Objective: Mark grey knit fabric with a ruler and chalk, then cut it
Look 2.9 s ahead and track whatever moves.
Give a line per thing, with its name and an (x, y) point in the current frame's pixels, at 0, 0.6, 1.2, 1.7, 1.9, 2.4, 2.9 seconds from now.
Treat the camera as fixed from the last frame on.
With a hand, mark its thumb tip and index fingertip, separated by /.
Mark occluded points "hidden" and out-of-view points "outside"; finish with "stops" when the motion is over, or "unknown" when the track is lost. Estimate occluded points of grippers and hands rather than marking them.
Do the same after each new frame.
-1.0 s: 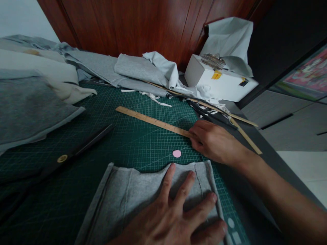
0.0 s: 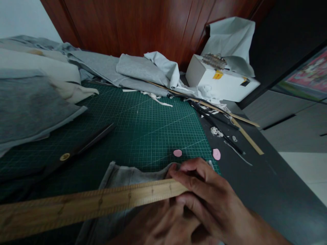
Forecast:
wooden ruler: (100, 203) (139, 200) (144, 186) (149, 182) (153, 181) (160, 183) (164, 183)
left hand: (206, 227)/(212, 196) (204, 236)/(227, 221) (196, 234)/(214, 212) (190, 232)/(195, 209) (192, 234)/(197, 203) (182, 231)/(181, 213) (116, 185)/(125, 185)
right hand: (182, 198)/(169, 174) (213, 183)/(202, 168) (214, 178)/(206, 170) (213, 179)/(205, 171) (213, 180)/(206, 171) (167, 177)/(165, 184) (164, 191)/(157, 193)

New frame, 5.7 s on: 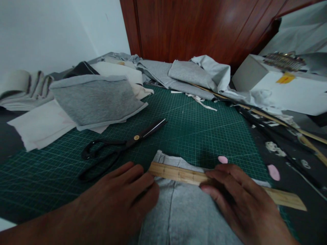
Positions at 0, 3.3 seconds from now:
right hand: (209, 189)/(206, 175) (215, 183)/(205, 180)

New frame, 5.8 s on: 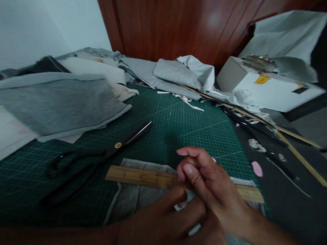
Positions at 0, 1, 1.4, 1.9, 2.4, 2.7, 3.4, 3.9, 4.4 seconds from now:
wooden ruler: (176, 182) (165, 183) (164, 183) (173, 182) stops
left hand: (209, 235)/(208, 233) (201, 216)/(201, 194) (200, 216)/(200, 194) (194, 219)/(198, 199) (196, 228)/(200, 203) (193, 231)/(197, 209) (193, 227)/(195, 203) (196, 225)/(201, 202) (200, 228)/(202, 205)
right hand: (185, 167)/(176, 157) (194, 158)/(190, 152) (200, 157)/(198, 148) (195, 156)/(191, 155) (183, 175)/(181, 179) (183, 177)/(181, 184) (182, 167)/(172, 170) (201, 166)/(198, 166) (199, 181)/(195, 184)

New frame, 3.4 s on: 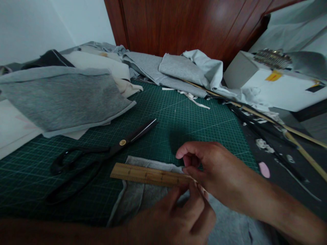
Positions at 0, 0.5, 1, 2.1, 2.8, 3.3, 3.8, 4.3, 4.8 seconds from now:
left hand: (200, 227)/(202, 203) (203, 225)/(208, 202) (209, 229)/(209, 205) (206, 231)/(210, 203) (210, 229)/(208, 201) (206, 225)/(205, 200) (206, 224)/(206, 200) (205, 224)/(208, 200) (204, 227)/(209, 202)
right hand: (190, 166)/(179, 168) (209, 166)/(206, 166) (206, 180)/(202, 183) (225, 202)/(210, 184) (234, 208)/(218, 184) unknown

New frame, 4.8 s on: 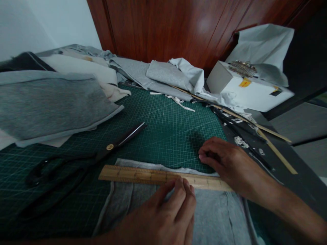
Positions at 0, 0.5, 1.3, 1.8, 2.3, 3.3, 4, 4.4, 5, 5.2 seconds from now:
wooden ruler: (170, 178) (165, 180) (138, 178) (153, 179) (120, 176) (146, 179) (136, 177) (160, 180) (150, 180) (146, 177)
round pink tailor's chalk: (202, 156) (136, 160) (118, 168) (128, 165) (127, 167) (124, 170) (122, 169) (129, 162) (134, 169) (128, 169)
left hand: (191, 222)/(195, 198) (194, 219)/(190, 208) (190, 212)/(186, 212) (194, 220)/(182, 220) (195, 219)/(181, 221) (194, 219)/(183, 218) (196, 219)/(185, 217) (196, 221)/(187, 214) (195, 222)/(183, 223) (194, 223)/(185, 222)
right hand: (203, 156)/(201, 160) (138, 158)/(134, 166) (127, 165)/(120, 177) (139, 162)/(135, 174) (124, 166)/(119, 177) (140, 167)/(134, 181) (138, 167)/(135, 180) (142, 158)/(135, 173) (151, 168)/(145, 182) (146, 166)/(141, 180)

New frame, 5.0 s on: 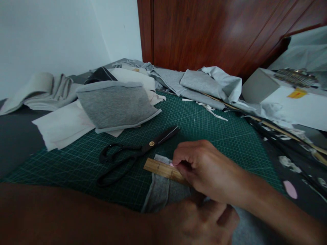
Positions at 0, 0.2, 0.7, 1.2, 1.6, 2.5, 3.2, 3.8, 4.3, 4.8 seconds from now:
wooden ruler: (181, 178) (177, 174) (190, 180) (196, 182) (196, 182) (203, 181) (203, 181) (200, 179) stops
round pink tailor's chalk: (172, 164) (168, 163) (177, 165) (187, 169) (190, 169) (211, 177) (240, 182) (285, 166) (294, 161) (226, 175)
left hand: (231, 231)/(216, 228) (230, 231)/(218, 228) (228, 229)/(217, 226) (231, 229)/(221, 224) (232, 228)/(224, 223) (230, 227)/(227, 204) (228, 233)/(228, 209) (229, 230)/(233, 206) (231, 228)/(233, 204) (231, 230)/(229, 204)
right hand: (187, 166)/(184, 177) (183, 164)/(181, 174) (189, 165)/(183, 176) (201, 170)/(197, 182) (202, 171)/(202, 184) (219, 181)/(216, 189) (249, 183)/(246, 196) (297, 172)/(289, 168) (300, 168)/(296, 163) (237, 180)/(231, 183)

